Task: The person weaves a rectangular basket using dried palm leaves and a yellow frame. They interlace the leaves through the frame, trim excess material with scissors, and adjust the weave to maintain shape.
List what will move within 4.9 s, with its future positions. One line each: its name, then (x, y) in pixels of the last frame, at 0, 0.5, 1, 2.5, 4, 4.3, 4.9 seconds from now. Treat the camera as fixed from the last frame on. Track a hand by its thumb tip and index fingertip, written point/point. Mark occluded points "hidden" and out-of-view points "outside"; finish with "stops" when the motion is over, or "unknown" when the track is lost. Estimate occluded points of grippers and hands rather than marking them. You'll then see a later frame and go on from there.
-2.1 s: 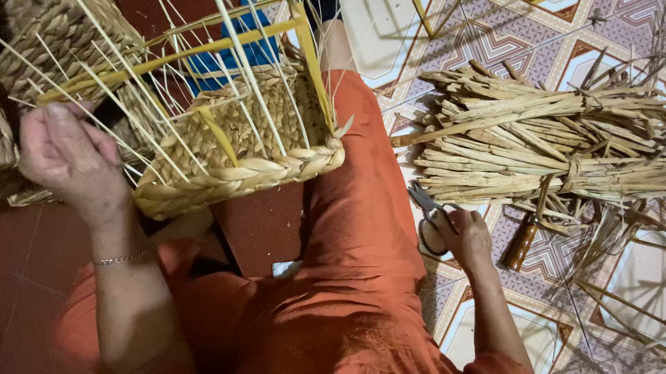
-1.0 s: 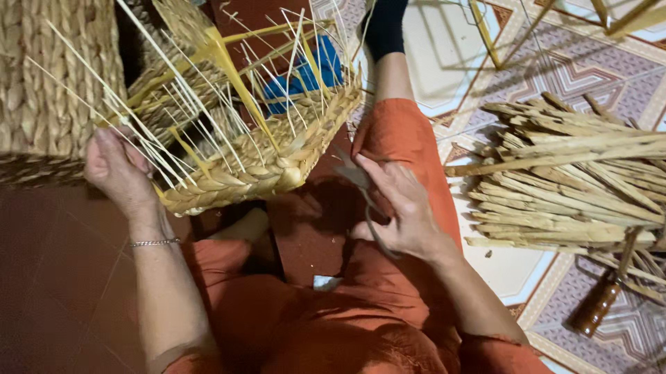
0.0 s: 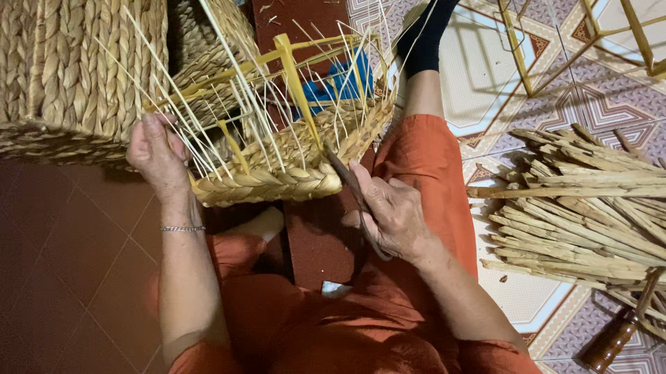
partly woven basket with yellow frame: (279, 125) (276, 121) (282, 114) (326, 112) (314, 45) (319, 37) (297, 60)
dark metal scissors: (356, 192) (417, 168) (415, 168) (438, 142) (497, 268) (510, 271) (446, 203)
left hand: (145, 114)/(172, 125) (142, 113)/(170, 124) (168, 96)/(188, 111) (244, 146)/(249, 148) (205, 24)/(216, 55) (210, 15)/(223, 32) (191, 44)/(207, 59)
right hand: (346, 218)/(358, 163) (425, 197)/(408, 150) (380, 174)/(398, 142) (409, 138)/(427, 120) (486, 279)/(508, 260) (498, 282)/(521, 264) (425, 206)/(441, 181)

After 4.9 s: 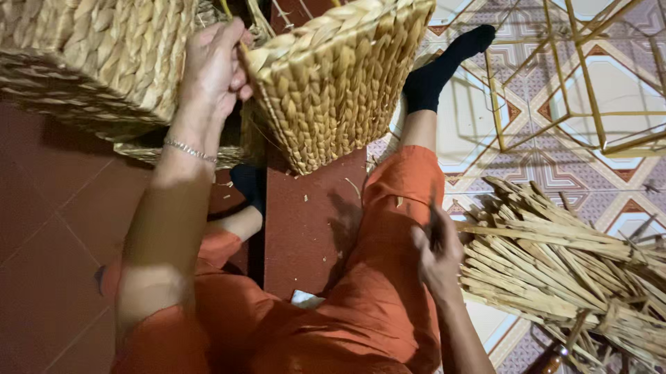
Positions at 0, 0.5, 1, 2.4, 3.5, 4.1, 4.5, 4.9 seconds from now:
partly woven basket with yellow frame: (335, 68) (311, 69) (284, 72) (275, 78) (279, 80) (295, 90) (283, 82) (289, 82)
dark metal scissors: (435, 229) (351, 120) (346, 144) (286, 169) (290, 183) (376, 177) (377, 171) (376, 170)
left hand: (238, 23)/(247, 42) (199, 34)/(191, 27) (246, 99)/(251, 81) (250, 141)/(246, 137) (249, 158)/(237, 157) (281, 143)/(243, 81) (255, 113)/(214, 67) (245, 113)/(217, 58)
right hand: (416, 228)/(433, 208) (339, 137)/(353, 104) (336, 154)/(342, 126) (299, 158)/(265, 161) (294, 190)/(277, 179) (379, 167)/(367, 161) (378, 162)/(367, 157) (376, 161)/(365, 166)

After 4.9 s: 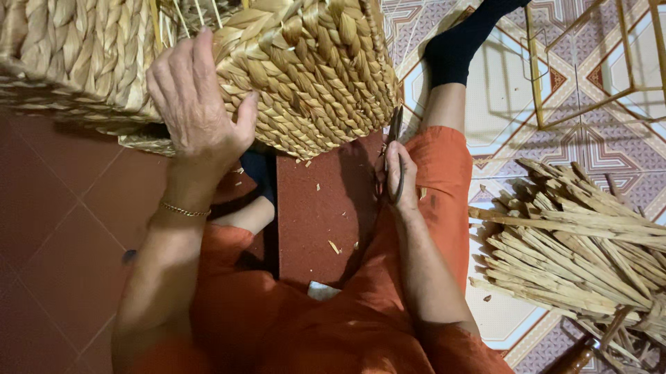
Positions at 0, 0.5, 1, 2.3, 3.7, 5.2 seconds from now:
partly woven basket with yellow frame: (291, 62) (289, 60) (287, 59) (350, 98) (367, 147) (324, 170)
dark metal scissors: (392, 154) (395, 154) (378, 145) (459, 155) (466, 214) (472, 292)
left hand: (243, 100)/(202, 39) (244, 81)/(215, 44) (249, 82)/(218, 41) (255, 184)/(223, 159) (258, 146)/(272, 146) (231, 205)/(240, 220)
right hand: (392, 144)/(380, 149) (392, 147)/(384, 137) (373, 150)/(365, 136) (455, 131)/(456, 140) (455, 195)/(460, 182) (412, 259)/(406, 249)

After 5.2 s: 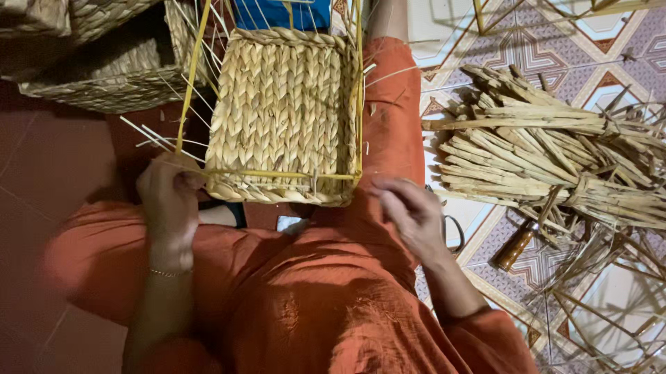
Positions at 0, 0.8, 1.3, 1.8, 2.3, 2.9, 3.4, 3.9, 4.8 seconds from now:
partly woven basket with yellow frame: (281, 112) (279, 106) (278, 107) (275, 102) (273, 97) (273, 103) (273, 103) (276, 101) (255, 93)
left hand: (176, 163)/(190, 178) (222, 174)/(229, 162) (194, 161)/(203, 152) (185, 163)/(193, 153) (180, 156)/(192, 151) (182, 152)/(196, 152) (181, 147)/(196, 149) (186, 139)/(198, 159) (138, 186)/(159, 198)
right hand: (385, 197)/(377, 188) (354, 204)/(352, 184) (376, 141)/(362, 132) (362, 140)/(362, 147) (351, 144)/(347, 150) (348, 148)/(336, 156) (349, 150)/(339, 164) (350, 147)/(339, 173) (400, 98)/(391, 91)

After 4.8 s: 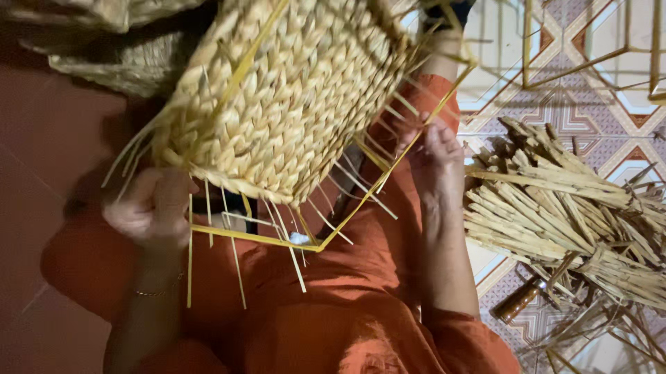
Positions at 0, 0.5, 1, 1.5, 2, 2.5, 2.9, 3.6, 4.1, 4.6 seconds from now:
partly woven basket with yellow frame: (297, 104) (319, 112) (371, 117) (388, 118) (393, 111) (427, 102) (434, 109) (408, 114) (415, 121) (438, 125)
left hand: (170, 175)/(187, 189) (189, 189)/(195, 198) (234, 152)/(240, 178) (258, 141)/(264, 165) (261, 143)/(250, 168) (275, 141)/(265, 165) (287, 134)/(273, 164) (296, 136)/(305, 155) (331, 172)/(334, 180) (341, 179)/(348, 179)
right hand: (433, 129)/(424, 121) (495, 143)/(480, 138) (532, 157)/(507, 163) (535, 179)/(503, 172) (514, 173)/(514, 161) (569, 161)/(561, 147) (563, 163)/(547, 161) (557, 154)/(545, 152) (588, 91)/(577, 74) (571, 10)/(556, 7)

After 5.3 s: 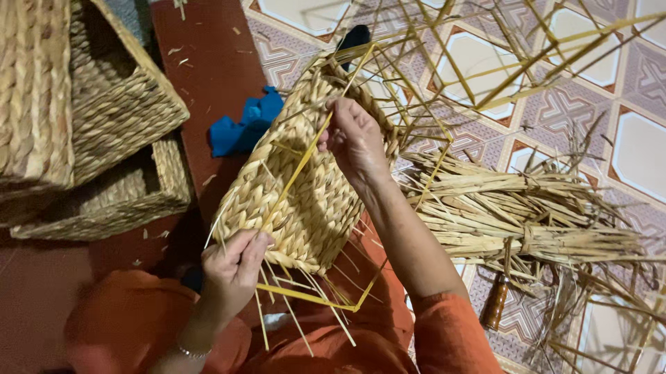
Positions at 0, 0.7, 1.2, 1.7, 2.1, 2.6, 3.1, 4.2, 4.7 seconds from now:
partly woven basket with yellow frame: (310, 177) (301, 178) (300, 178) (286, 178) (285, 174) (285, 166) (284, 174) (281, 156) (245, 154)
left hand: (260, 236)/(268, 237) (269, 232)/(269, 246) (272, 233)/(270, 230) (272, 242)/(265, 245) (274, 234)/(271, 238) (273, 205)/(278, 218) (271, 193)/(276, 198) (279, 64)/(282, 55) (291, 180)/(287, 165)
right hand: (341, 103)/(330, 109) (319, 124)/(311, 121) (334, 111)/(331, 114) (333, 87)/(331, 77) (329, 92)/(323, 81) (311, 105)/(304, 98) (309, 173)/(306, 153) (370, 148)/(367, 131) (339, 147)/(329, 131)

